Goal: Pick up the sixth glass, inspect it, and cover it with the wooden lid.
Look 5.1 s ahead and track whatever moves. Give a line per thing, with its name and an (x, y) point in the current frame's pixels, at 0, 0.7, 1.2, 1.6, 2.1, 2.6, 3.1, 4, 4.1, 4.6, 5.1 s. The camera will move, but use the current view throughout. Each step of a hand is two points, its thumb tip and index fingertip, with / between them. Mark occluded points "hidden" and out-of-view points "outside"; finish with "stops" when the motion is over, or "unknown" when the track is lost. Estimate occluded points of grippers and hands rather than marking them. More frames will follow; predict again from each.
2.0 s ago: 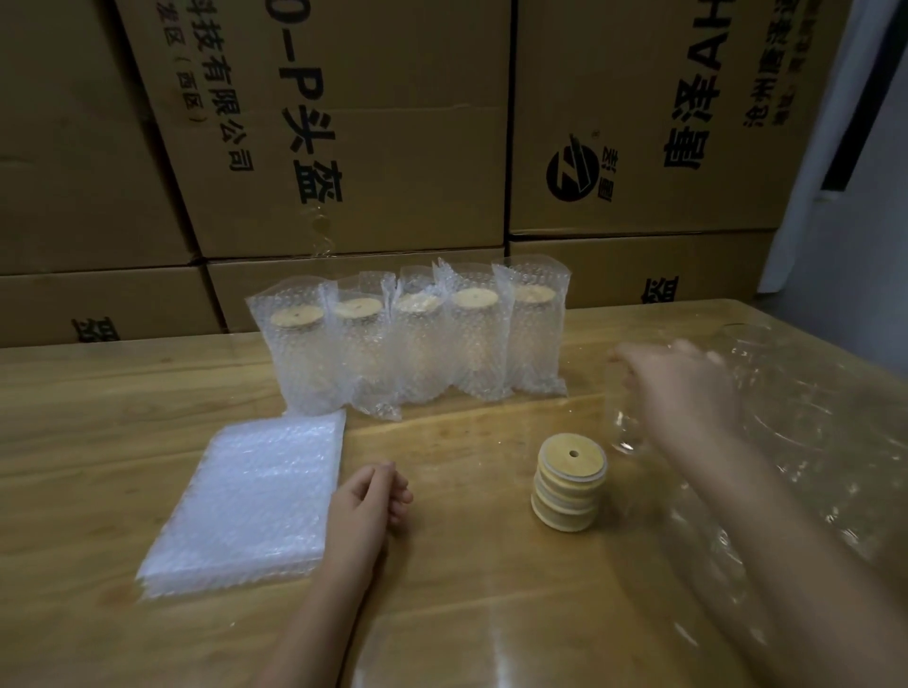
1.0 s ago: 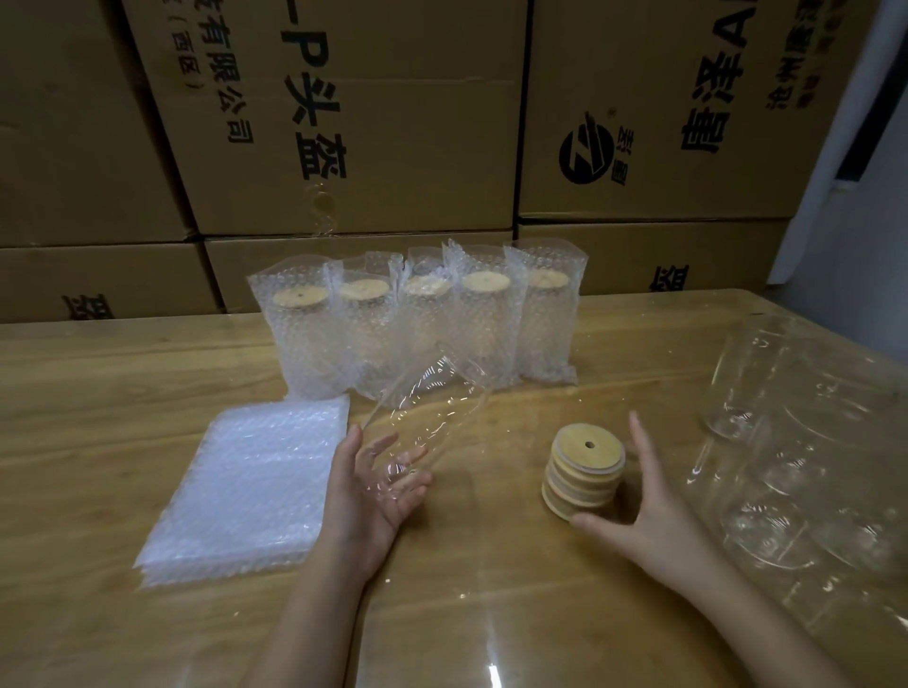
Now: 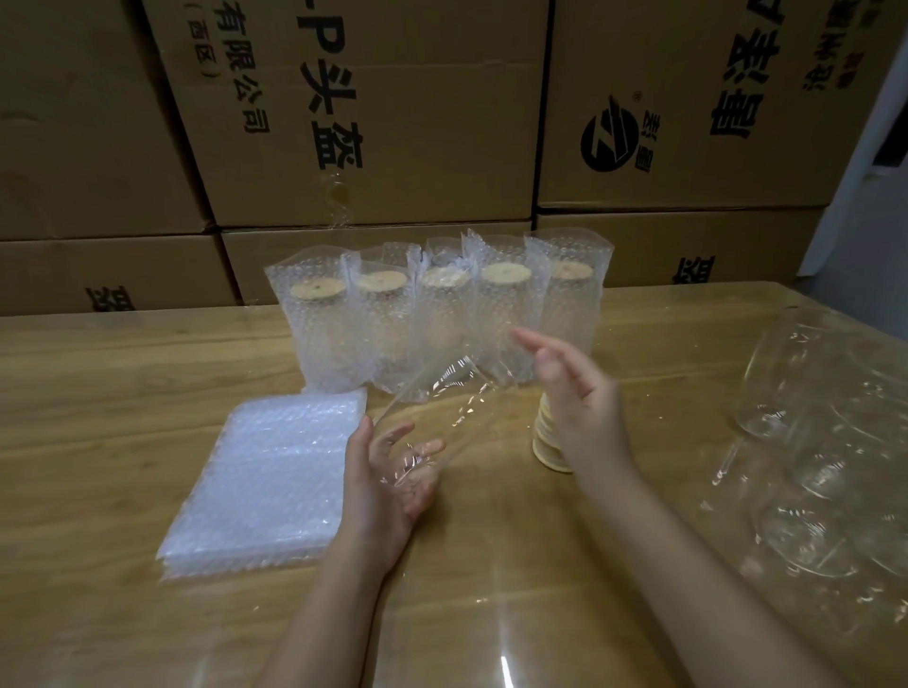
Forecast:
clear drinking glass: (443, 411) (454, 420) (447, 430) (426, 405) (455, 432) (423, 402) (460, 440) (461, 430) (460, 438) (465, 452) (452, 449)
left hand: (375, 415)/(421, 424) (404, 419)/(401, 404) (379, 418)/(420, 424) (355, 416)/(405, 424) (380, 416)/(427, 421) (357, 415)/(402, 426) (391, 418)/(425, 426) (394, 424)/(419, 399) (388, 422)/(422, 404) (409, 420)/(452, 430) (391, 417)/(438, 425)
right hand: (537, 352)/(512, 334) (505, 394)/(503, 347) (490, 381)/(488, 342) (484, 391)/(474, 362) (495, 368)/(481, 406) (465, 387)/(470, 352) (487, 377)/(474, 348) (461, 452)/(449, 384) (465, 473)/(436, 403) (465, 490)/(440, 408) (436, 453)/(432, 386)

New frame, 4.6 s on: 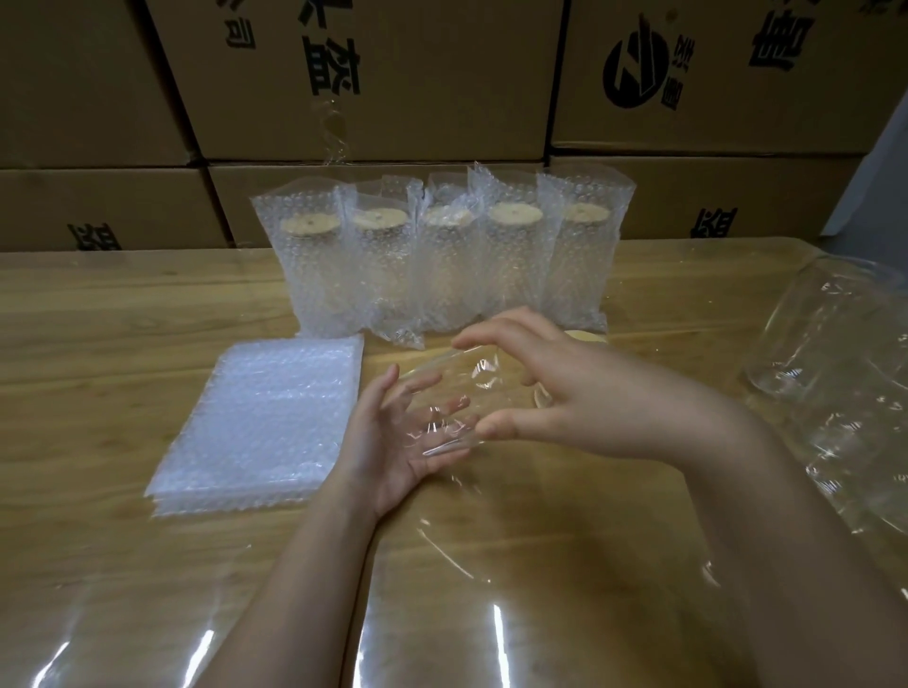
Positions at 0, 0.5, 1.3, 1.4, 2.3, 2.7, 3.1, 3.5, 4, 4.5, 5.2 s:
clear drinking glass: (465, 397) (452, 394) (480, 387) (474, 382) (458, 382) (418, 385) (466, 396) (447, 406) (445, 408) (413, 379) (440, 384)
left hand: (407, 364)/(453, 377) (388, 360)/(437, 371) (449, 384)/(480, 387) (420, 383)/(469, 386) (473, 388)/(472, 340) (405, 367)/(386, 333) (445, 379)/(441, 335) (408, 360)/(431, 347) (449, 385)/(443, 349) (375, 346)/(420, 348) (439, 368)/(437, 337)
right hand: (465, 434)/(439, 348) (434, 395)/(432, 324) (525, 318)/(515, 271) (535, 332)/(509, 292) (458, 390)/(497, 328) (418, 419)/(415, 360) (477, 344)/(488, 302) (435, 386)/(473, 309) (458, 370)/(468, 316) (438, 392)/(442, 374) (451, 383)/(477, 325)

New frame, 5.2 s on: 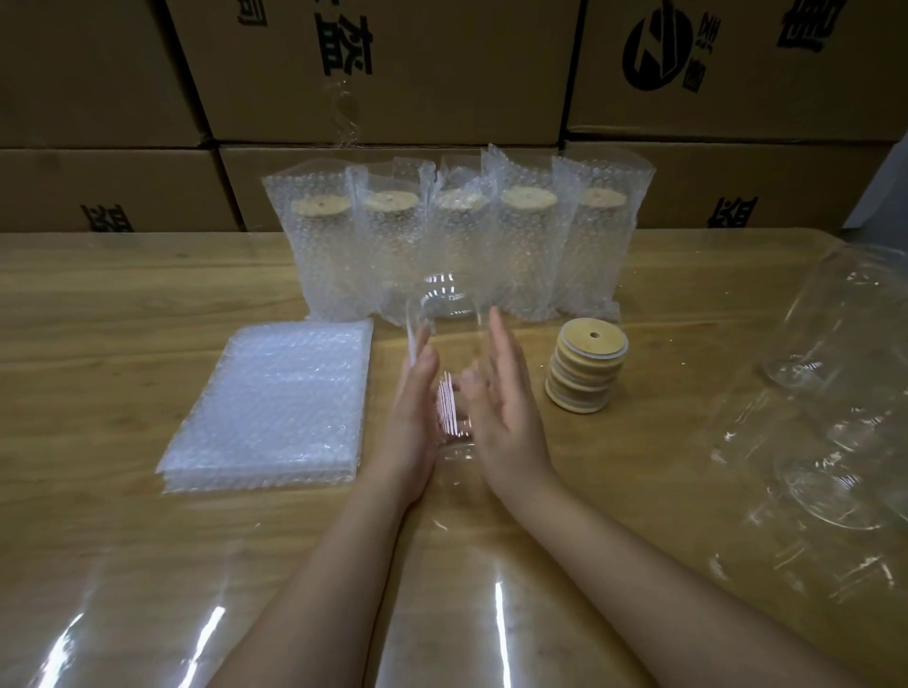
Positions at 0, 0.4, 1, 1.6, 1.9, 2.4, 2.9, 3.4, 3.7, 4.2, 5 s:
clear drinking glass: (450, 369) (488, 390) (451, 342) (499, 362) (485, 367) (468, 363) (475, 365) (484, 368) (482, 380) (486, 374) (493, 374)
round wooden lid with a hole: (593, 336) (593, 336) (593, 336) (593, 336) (593, 336) (593, 336) (601, 339) (578, 238) (505, 283) (491, 295) (520, 294)
left hand: (449, 352)/(448, 321) (513, 398)/(477, 331) (499, 384)/(406, 315) (509, 407)/(462, 324) (520, 404)/(466, 315) (512, 405)/(449, 331) (516, 425)/(461, 335) (520, 422)/(460, 332) (520, 425)/(460, 334) (520, 425)/(464, 336) (557, 294)/(529, 268)
right hand: (461, 368)/(489, 309) (536, 300)/(518, 281) (474, 362)/(443, 372) (531, 277)/(493, 300) (444, 367)/(448, 330) (544, 357)/(553, 273) (570, 359)/(562, 314) (540, 252)/(594, 214) (482, 300)/(513, 251) (478, 319)/(499, 295) (459, 394)/(502, 324)

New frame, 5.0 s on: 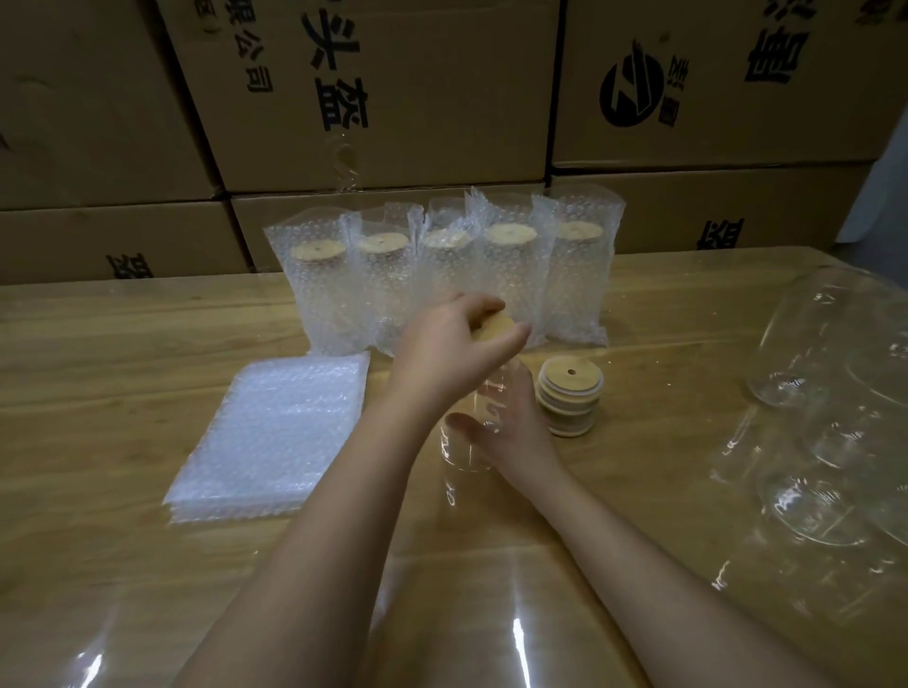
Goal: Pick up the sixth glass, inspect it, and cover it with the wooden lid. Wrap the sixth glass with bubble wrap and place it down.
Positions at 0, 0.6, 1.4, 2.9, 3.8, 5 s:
clear drinking glass: (477, 401) (467, 399) (465, 395) (454, 388) stops
round wooden lid with a hole: (487, 328) (465, 330) (465, 331) (455, 321) stops
bubble wrap pouch: (272, 430) (272, 430) (268, 423) (372, 183) (401, 235) (394, 266)
left hand: (528, 325)/(504, 301) (414, 294)/(442, 293) (331, 411)/(313, 419) (264, 205)/(208, 119) (320, 288)/(317, 257) (293, 300)/(275, 241)
right hand: (441, 422)/(484, 354) (438, 425)/(479, 350) (441, 428)/(478, 356) (573, 215)/(548, 256) (591, 267)/(568, 259) (579, 246)/(559, 273)

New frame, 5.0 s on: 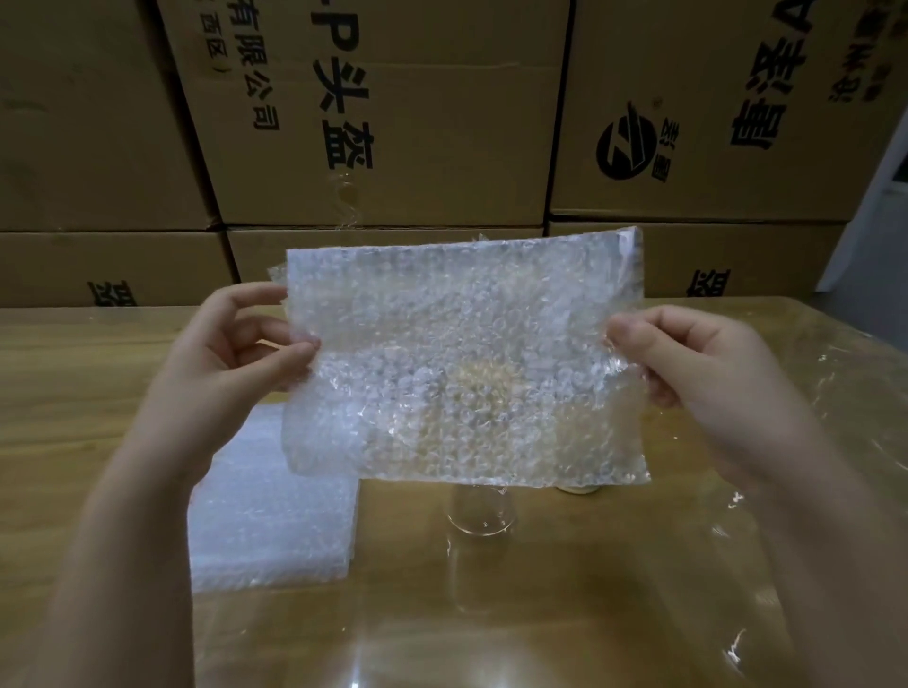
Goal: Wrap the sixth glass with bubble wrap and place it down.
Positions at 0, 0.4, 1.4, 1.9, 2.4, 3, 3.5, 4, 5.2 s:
clear drinking glass: (482, 457) (482, 457) (482, 457) (482, 457) (482, 457) (481, 457) (543, 408) (544, 292) (485, 458)
round wooden lid with a hole: (485, 383) hidden hidden hidden hidden (482, 389) (555, 340) (703, 246) (493, 396)
bubble wrap pouch: (465, 359) (451, 464) (482, 414) (498, 416) (515, 417) (404, 428) (429, 415) (445, 455) (483, 458)
left hand: (309, 355)/(292, 292) (478, 429)/(458, 427) (484, 333)/(467, 371) unknown
right hand: (617, 315)/(593, 339) (490, 380)/(504, 399) (496, 371)/(472, 350) unknown

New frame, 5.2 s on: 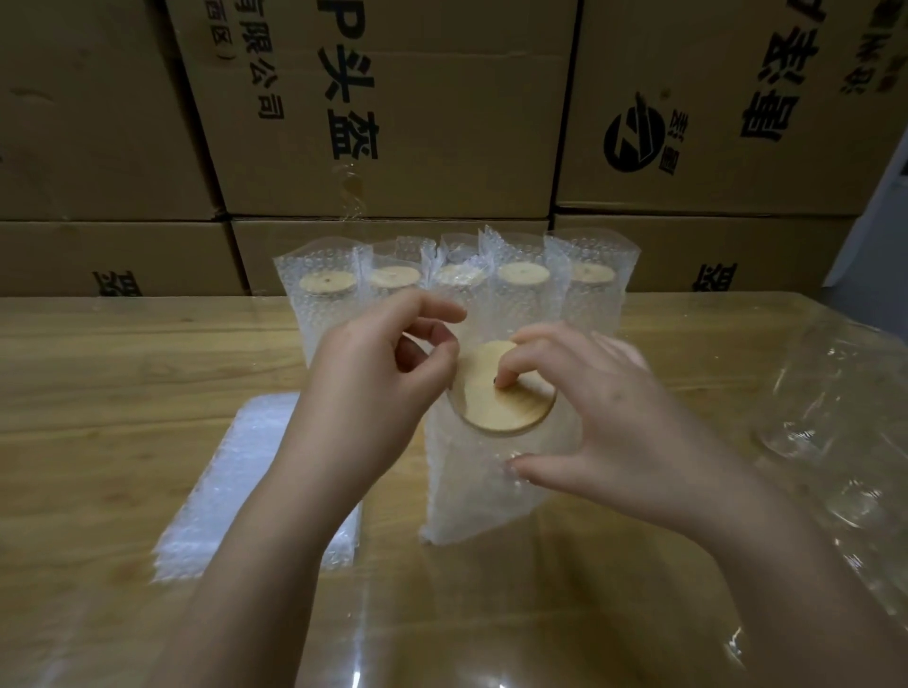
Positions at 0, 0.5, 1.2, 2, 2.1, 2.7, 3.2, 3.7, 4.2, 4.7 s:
clear drinking glass: (492, 447) (492, 463) (502, 456) (491, 452) (493, 454) (489, 450) (489, 451) (487, 458) (475, 463) (491, 441)
round wooden lid with a hole: (501, 384) (502, 398) (514, 386) (492, 378) (498, 382) (494, 378) (492, 372) (490, 382) (479, 388) (503, 360)
bubble wrap pouch: (490, 447) (490, 459) (501, 449) (486, 437) (488, 439) (485, 434) (483, 433) (481, 439) (465, 447) (480, 426)
left hand: (453, 341)/(476, 319) (476, 403)/(469, 348) (506, 453)/(472, 429) (416, 359)/(409, 371) (431, 363)/(419, 366) (408, 347)/(410, 340) (404, 336)/(405, 333) (404, 350)/(411, 347) (370, 388)/(394, 434) (386, 438)/(422, 461)
right hand: (497, 473)/(490, 390) (479, 447)/(483, 379) (591, 371)/(568, 366) (580, 350)/(571, 355) (573, 351)/(567, 356) (580, 343)/(572, 344) (582, 337)/(572, 335) (567, 355)/(559, 352) (490, 505)/(487, 393) (477, 453)/(497, 389)

